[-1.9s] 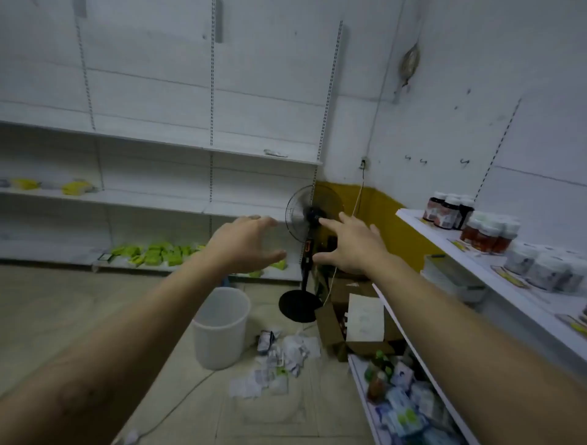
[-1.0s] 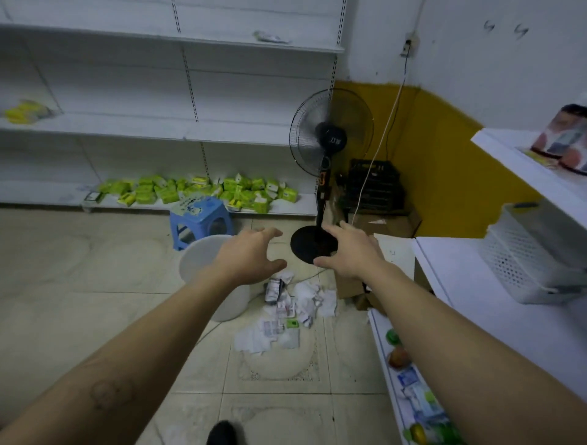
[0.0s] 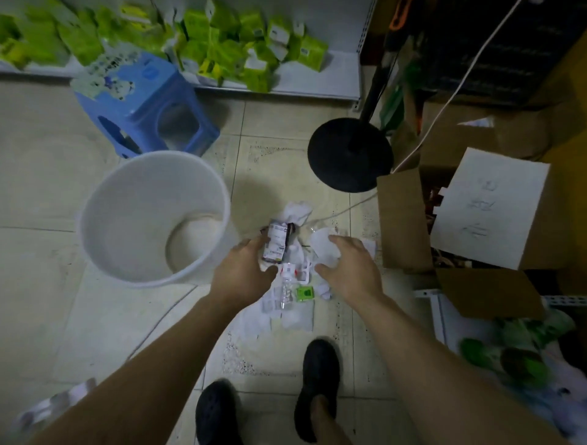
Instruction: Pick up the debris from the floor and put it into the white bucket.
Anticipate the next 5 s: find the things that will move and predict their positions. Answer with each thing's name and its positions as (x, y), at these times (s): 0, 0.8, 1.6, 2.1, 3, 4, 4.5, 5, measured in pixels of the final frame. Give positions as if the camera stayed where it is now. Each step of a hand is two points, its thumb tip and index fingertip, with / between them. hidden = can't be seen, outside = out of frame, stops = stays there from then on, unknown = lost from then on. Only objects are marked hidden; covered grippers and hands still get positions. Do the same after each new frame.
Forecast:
black packet with white label: (277, 241) (280, 238) (266, 212) (172, 207) (173, 236) stops
white tissue: (324, 244) (324, 241) (305, 228) (205, 224) (198, 222) stops
plastic bottle with purple cap: hidden (265, 229) (265, 229) (265, 229) (265, 229) (272, 232) (275, 234) (277, 213)
clear bottle with white cap: hidden hidden hidden (326, 247) (326, 247) (317, 235) (305, 231) (309, 215)
left hand: (277, 265)/(270, 234) (288, 255)/(270, 233) (261, 221)/(260, 204) (131, 209)/(138, 197) (252, 217)/(259, 192) (275, 242)/(273, 222) (281, 243)/(272, 226) (283, 223)/(272, 203)
right hand: (316, 264)/(330, 235) (316, 250)/(328, 234) (311, 216)/(296, 210) (173, 216)/(165, 203) (273, 239)/(303, 222) (315, 249)/(324, 229) (300, 245)/(309, 230) (298, 225)/(315, 202)

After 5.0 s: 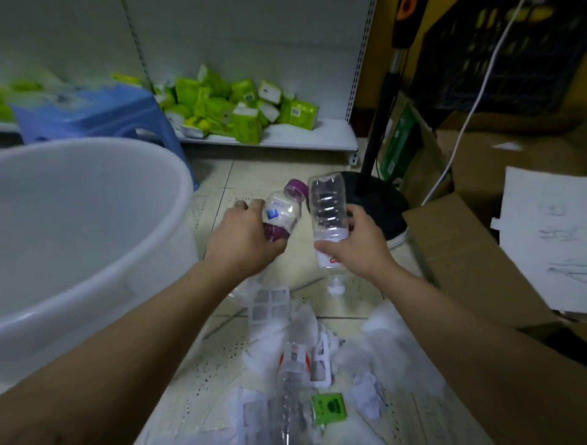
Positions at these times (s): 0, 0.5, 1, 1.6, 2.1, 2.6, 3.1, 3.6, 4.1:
plastic bottle with purple cap: (276, 223) (95, 110) (51, 292) stops
clear bottle with white cap: (329, 229) (151, 83) hidden hidden hidden hidden hidden hidden hidden
white tissue: (356, 356) (356, 356) (356, 356) (356, 356) (356, 356) (383, 363) (370, 374) (379, 396) (361, 291)
white tissue: (399, 344) (399, 344) (399, 344) (399, 344) (399, 344) (439, 411) (427, 424) outside (451, 358)
left hand: (287, 237)/(267, 206) (82, 92)/(50, 51) (252, 166)/(241, 123) (489, 390)/(485, 347) (385, 395)/(385, 357) (395, 400)/(403, 352) (370, 364)/(374, 366) (388, 391)/(390, 400) (372, 286)/(381, 274)
right hand: (313, 245)/(336, 208) (122, 68)/(189, 59) (251, 166)/(272, 120) outside (443, 434)/(448, 387) (420, 441)/(414, 417) (451, 427)/(440, 427) outside (467, 345)/(449, 342)

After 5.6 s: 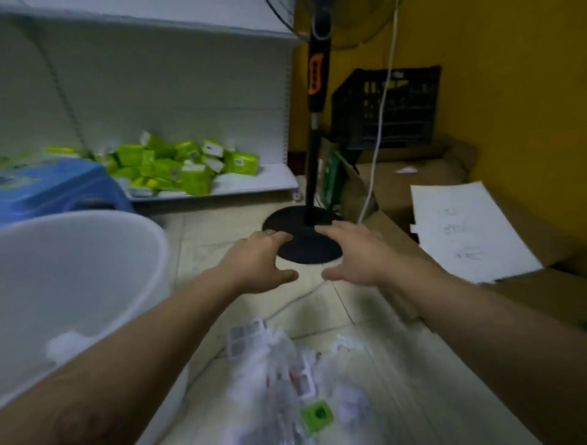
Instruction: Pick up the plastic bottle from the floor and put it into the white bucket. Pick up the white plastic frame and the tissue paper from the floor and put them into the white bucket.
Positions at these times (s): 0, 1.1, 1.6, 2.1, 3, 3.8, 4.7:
clear bottle with red and white label: (284, 385) (282, 381) (278, 310) (58, 197) hidden hidden hidden
crumpled paper ball: (351, 404) (345, 401) (329, 335) (140, 205) hidden hidden hidden
small green box: (316, 416) (316, 416) (316, 416) (316, 416) (316, 416) (314, 416) (306, 393)
white plastic frame: outside outside outside outside outside outside (258, 405)
left hand: (298, 272)/(290, 231) (303, 401)/(277, 350) (297, 339)/(277, 288) (89, 230)/(61, 172) (275, 429)/(275, 383) outside/(266, 415) (255, 392)/(251, 388)
right hand: (319, 271)/(315, 221) (342, 416)/(349, 382) (326, 350)/(330, 329) (138, 216)/(163, 205) (311, 421)/(301, 371) (325, 426)/(310, 402) (306, 407)/(309, 389)

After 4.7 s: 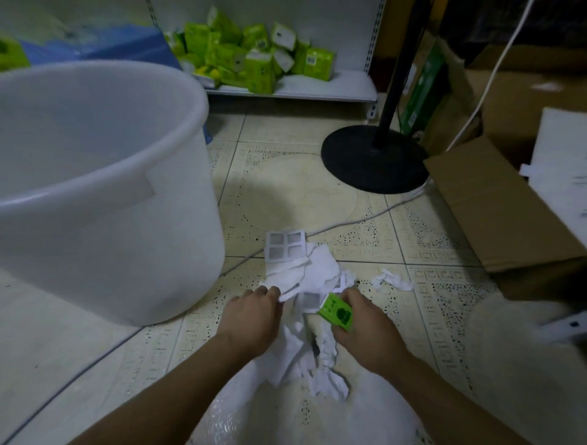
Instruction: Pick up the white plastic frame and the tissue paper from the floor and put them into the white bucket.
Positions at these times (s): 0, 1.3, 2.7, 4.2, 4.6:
small green box: (336, 312) (301, 262) hidden hidden hidden
white plastic frame: (283, 307) (279, 185) hidden hidden hidden
white tissue: hidden hidden (414, 314) (416, 295) (358, 157)
white tissue: hidden hidden (483, 378) (453, 346) (440, 183)
left hand: (281, 294)/(279, 290) (251, 192)/(264, 191) (406, 279)/(415, 228) (387, 282)/(383, 290) (352, 141)/(345, 144)
right hand: (332, 324)/(339, 309) (296, 279)/(300, 263) (472, 296)/(483, 246) (463, 342)/(442, 336) (415, 187)/(407, 184)

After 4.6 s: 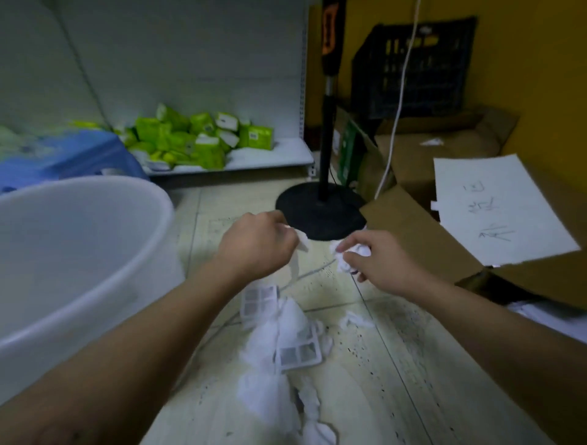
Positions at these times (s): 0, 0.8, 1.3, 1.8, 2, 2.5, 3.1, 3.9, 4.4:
white tissue: outside outside outside outside outside (468, 436) (434, 363) (375, 256) outside
small twisted tissue scrap: (357, 320) (357, 320) (357, 320) (357, 320) (357, 320) (357, 320) (364, 331) (324, 233) (78, 232)
left hand: (292, 227)/(288, 227) (46, 258)/(50, 215) (289, 280)/(291, 238) (432, 424)/(421, 370) outside/(445, 408) (411, 421)/(402, 392) (354, 349)/(361, 320) (322, 230)/(310, 237) (60, 241)/(60, 234)
right hand: (344, 251)/(338, 250) (86, 260)/(82, 222) (302, 259)/(310, 207) (444, 422)/(456, 372) outside (452, 433)/outside (413, 370)/(429, 393) (371, 252)/(366, 250) (123, 226)/(105, 222)

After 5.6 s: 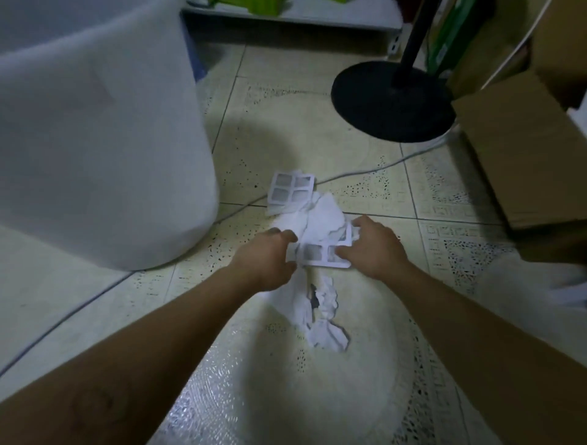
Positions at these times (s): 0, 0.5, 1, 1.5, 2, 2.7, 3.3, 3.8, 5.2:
white plastic frame: (327, 250) (326, 249) (351, 241) (345, 225) (374, 150) outside hidden hidden hidden
white tissue: (289, 228) (286, 231) (301, 232) (287, 223) (319, 71) (83, 22) hidden hidden hidden
white tissue: hidden hidden hidden hidden hidden hidden hidden outside (426, 296)
white tissue: (325, 217) (325, 217) (325, 217) (325, 217) (325, 217) (325, 217) (325, 217) (325, 217) (330, 240)
left hand: (299, 263)/(296, 236) (295, 263)/(290, 230) (282, 227)/(278, 231) (271, 179)/(286, 184) (296, 3)/(289, 15) outside (325, 54)/outside (478, 319)/(470, 272) (322, 240)/(317, 246)
right hand: (335, 250)/(351, 227) (340, 247)/(360, 230) (368, 235)/(372, 249) (358, 210)/(370, 215) (372, 106)/(402, 96) outside (327, 40)/outside (509, 354)/(544, 330) (401, 284)/(397, 279)

